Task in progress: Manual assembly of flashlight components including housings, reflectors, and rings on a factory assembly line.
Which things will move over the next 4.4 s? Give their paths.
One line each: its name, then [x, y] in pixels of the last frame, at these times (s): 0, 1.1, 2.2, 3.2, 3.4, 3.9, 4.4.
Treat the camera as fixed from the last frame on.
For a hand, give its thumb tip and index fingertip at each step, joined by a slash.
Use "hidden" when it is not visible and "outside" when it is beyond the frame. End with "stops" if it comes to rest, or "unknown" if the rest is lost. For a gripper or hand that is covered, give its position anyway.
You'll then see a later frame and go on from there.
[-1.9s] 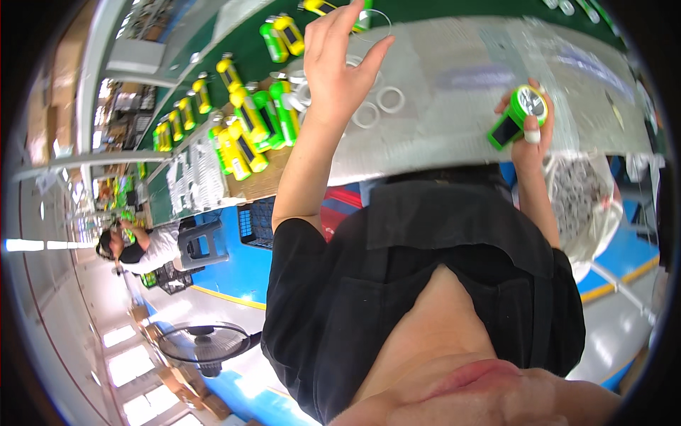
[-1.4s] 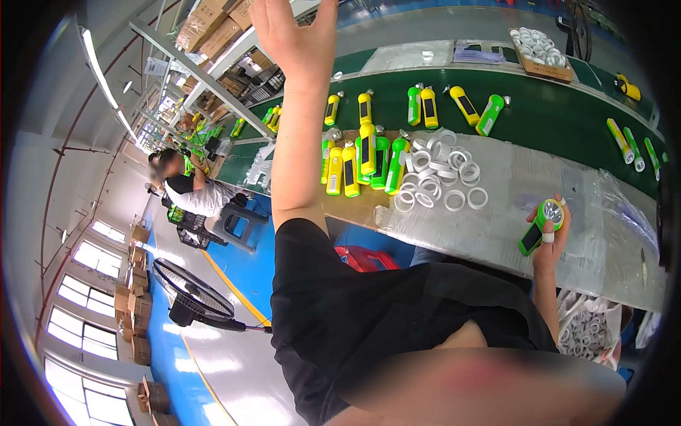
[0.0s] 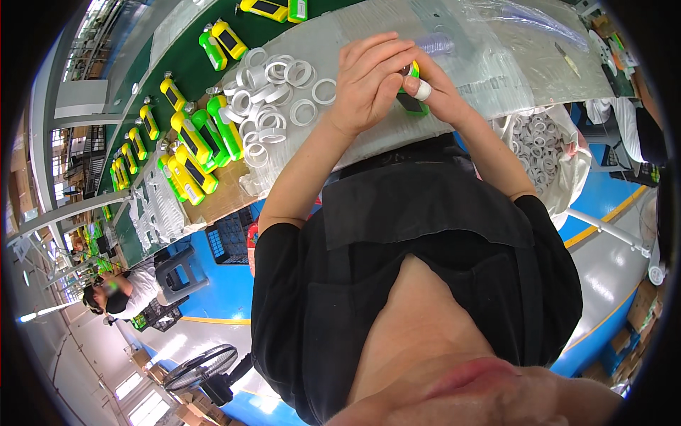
green and yellow flashlight: [411, 92] [358, 60] [374, 90] [384, 71] [392, 42] outside outside
green and yellow flashlight: [298, 9] [298, 9] [298, 9] [298, 9] [298, 9] outside [382, 39]
white plastic ring: hidden [324, 59] [381, 55] [411, 49] [418, 24] outside outside
left hand: [402, 72]/[414, 53] [334, 84]/[322, 70] [403, 82]/[372, 55] [403, 117]/[373, 24] [400, 69]/[400, 28] outside [350, 23]/[333, 12]
right hand: [400, 80]/[387, 50] [341, 79]/[338, 47] [399, 62]/[374, 36] [412, 65]/[389, 22] [405, 14]/[399, 1] outside [389, 7]/[366, 14]

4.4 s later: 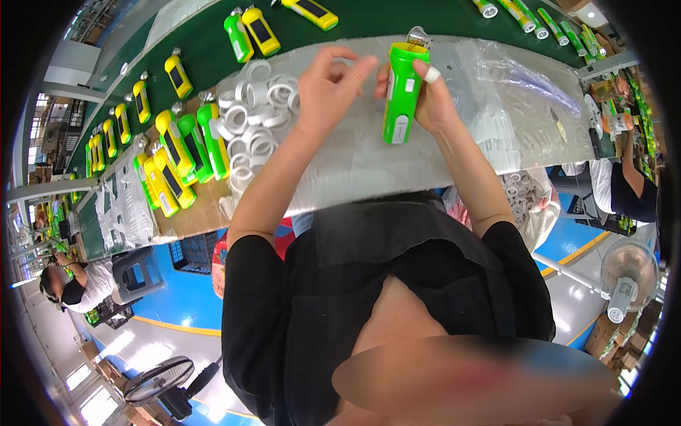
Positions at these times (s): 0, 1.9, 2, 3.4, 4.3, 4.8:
green and yellow flashlight: [402, 94] [416, 172] [415, 173] [367, 153] [371, 150] [377, 163]
white plastic ring: hidden hidden hidden hidden [360, 104] [392, 109]
left hand: [369, 64]/[352, 46] [392, 115]/[384, 86] [393, 122]/[390, 92] [328, 139]/[311, 108] [363, 135]/[361, 110] [403, 145]/[388, 113]
right hand: [414, 57]/[386, 57] [419, 126]/[400, 118] [417, 127]/[397, 119] [379, 115]/[355, 97] [372, 119]/[365, 71] [407, 136]/[400, 102]

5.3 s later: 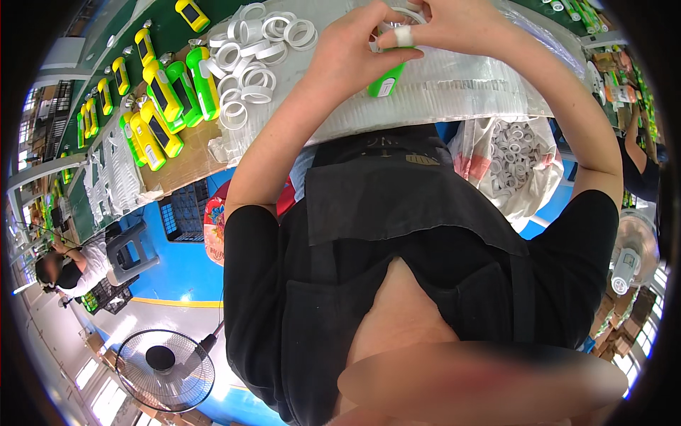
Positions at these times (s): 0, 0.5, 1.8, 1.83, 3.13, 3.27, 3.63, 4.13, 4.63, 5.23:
green and yellow flashlight: [388, 70] [391, 74] [393, 70] [392, 68] outside stops
green and yellow flashlight: hidden hidden hidden hidden outside outside [396, 83] [422, 115] [405, 108] [381, 58]
white plastic ring: [400, 27] [407, 28] [415, 25] [414, 23] outside outside hidden hidden hidden hidden
left hand: [418, 51]/[405, 18] [421, 54]/[409, 26] [424, 56]/[417, 18] [422, 56]/[416, 14] outside outside [393, 47]/[403, 33] [391, 51]/[386, 21] [388, 75]/[402, 56] [308, 11]/[295, 3]
right hand: [396, 37]/[427, 8] [409, 55]/[417, 13] [418, 35]/[423, 12] [415, 35]/[419, 15] outside outside [385, 43]/[365, 37] [424, 76]/[404, 66] [397, 70]/[376, 62] [378, 26]/[366, 11]

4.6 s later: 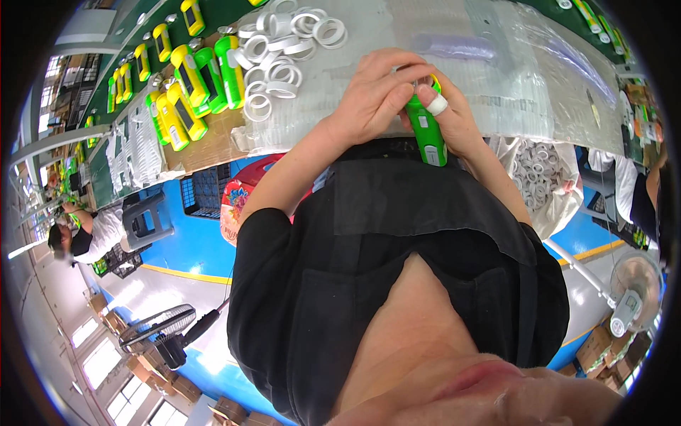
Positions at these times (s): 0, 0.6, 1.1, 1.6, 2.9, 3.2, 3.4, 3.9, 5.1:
green and yellow flashlight: [426, 121] [412, 67] [404, 60] [407, 64] [425, 74] [427, 73] [426, 73] [425, 74] [412, 68]
white plastic ring: hidden hidden outside [400, 20] [449, 31] [449, 33] [448, 28] [447, 28] [406, 40]
left hand: [411, 87]/[427, 68] [337, 12]/[324, 2] [367, 27]/[362, 15] [400, 55]/[398, 29] [453, 68]/[444, 36] [452, 67]/[441, 36] [452, 64]/[437, 33] [452, 64]/[437, 33] [437, 57]/[427, 18]
right hand: [421, 82]/[402, 70] [405, 35]/[394, 17] [397, 34]/[389, 14] [410, 36]/outside [433, 44]/[463, 25] [463, 86]/[456, 30] [429, 44]/[466, 25] [442, 53]/[462, 23] [385, 91]/[388, 68]

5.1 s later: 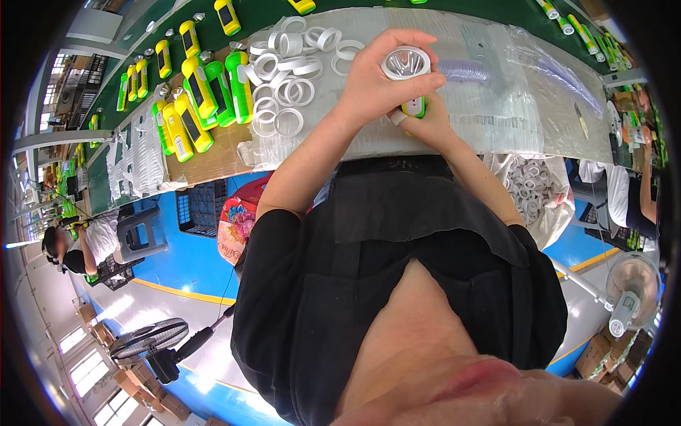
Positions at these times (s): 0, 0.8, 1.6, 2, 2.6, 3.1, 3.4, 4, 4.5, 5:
green and yellow flashlight: [411, 91] [403, 88] outside stops
green and yellow flashlight: hidden hidden outside outside [420, 22] [397, 143] [410, 153] [438, 128] [432, 132] [417, 122]
white plastic ring: [406, 63] [386, 52] outside stops
left hand: [437, 78]/[429, 42] [411, 56]/[407, 39] [454, 90]/[458, 59] [437, 98]/[438, 61] [390, 12]/[384, 4] [372, 84]/[378, 73] [412, 125]/[417, 98] [406, 82]/[393, 51] [417, 96]/[431, 76] [406, 84]/[420, 66]
right hand: [388, 111]/[390, 89] [388, 116]/[391, 86] [468, 28]/[471, 13] outside [402, 32]/outside [382, 130]/[375, 106] [392, 122]/[381, 102] [443, 85]/[425, 76] [429, 92]/[411, 85] [417, 82]/[398, 75]

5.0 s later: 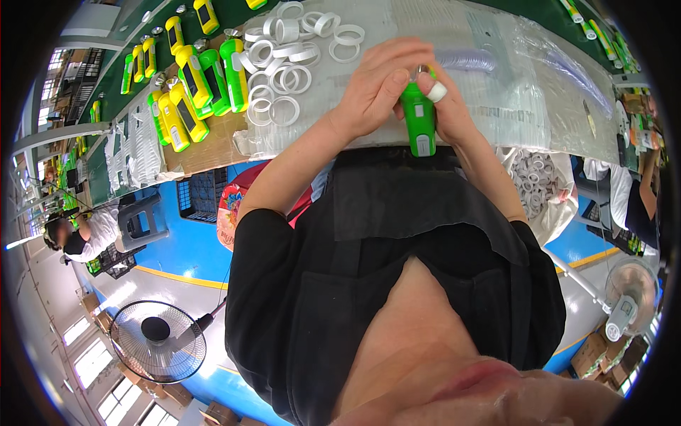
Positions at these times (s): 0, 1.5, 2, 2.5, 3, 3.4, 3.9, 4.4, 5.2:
green and yellow flashlight: [418, 113] [440, 77] [446, 81] [468, 72] outside outside outside hidden hidden
green and yellow flashlight: outside outside outside outside outside outside outside [417, 129] [424, 133]
white plastic ring: hidden [451, 45] [460, 42] [501, 59] outside outside outside hidden hidden
left hand: [407, 73]/[422, 54] [456, 79]/[454, 42] [468, 73]/[460, 38] [454, 127]/[465, 55] outside outside outside [406, 81]/[420, 69] [409, 96]/[428, 78]
right hand: [419, 71]/[399, 62] [464, 54]/[461, 27] [472, 64]/[478, 32] [493, 69]/[491, 36] outside outside outside [407, 88]/[395, 76] [419, 91]/[401, 82]

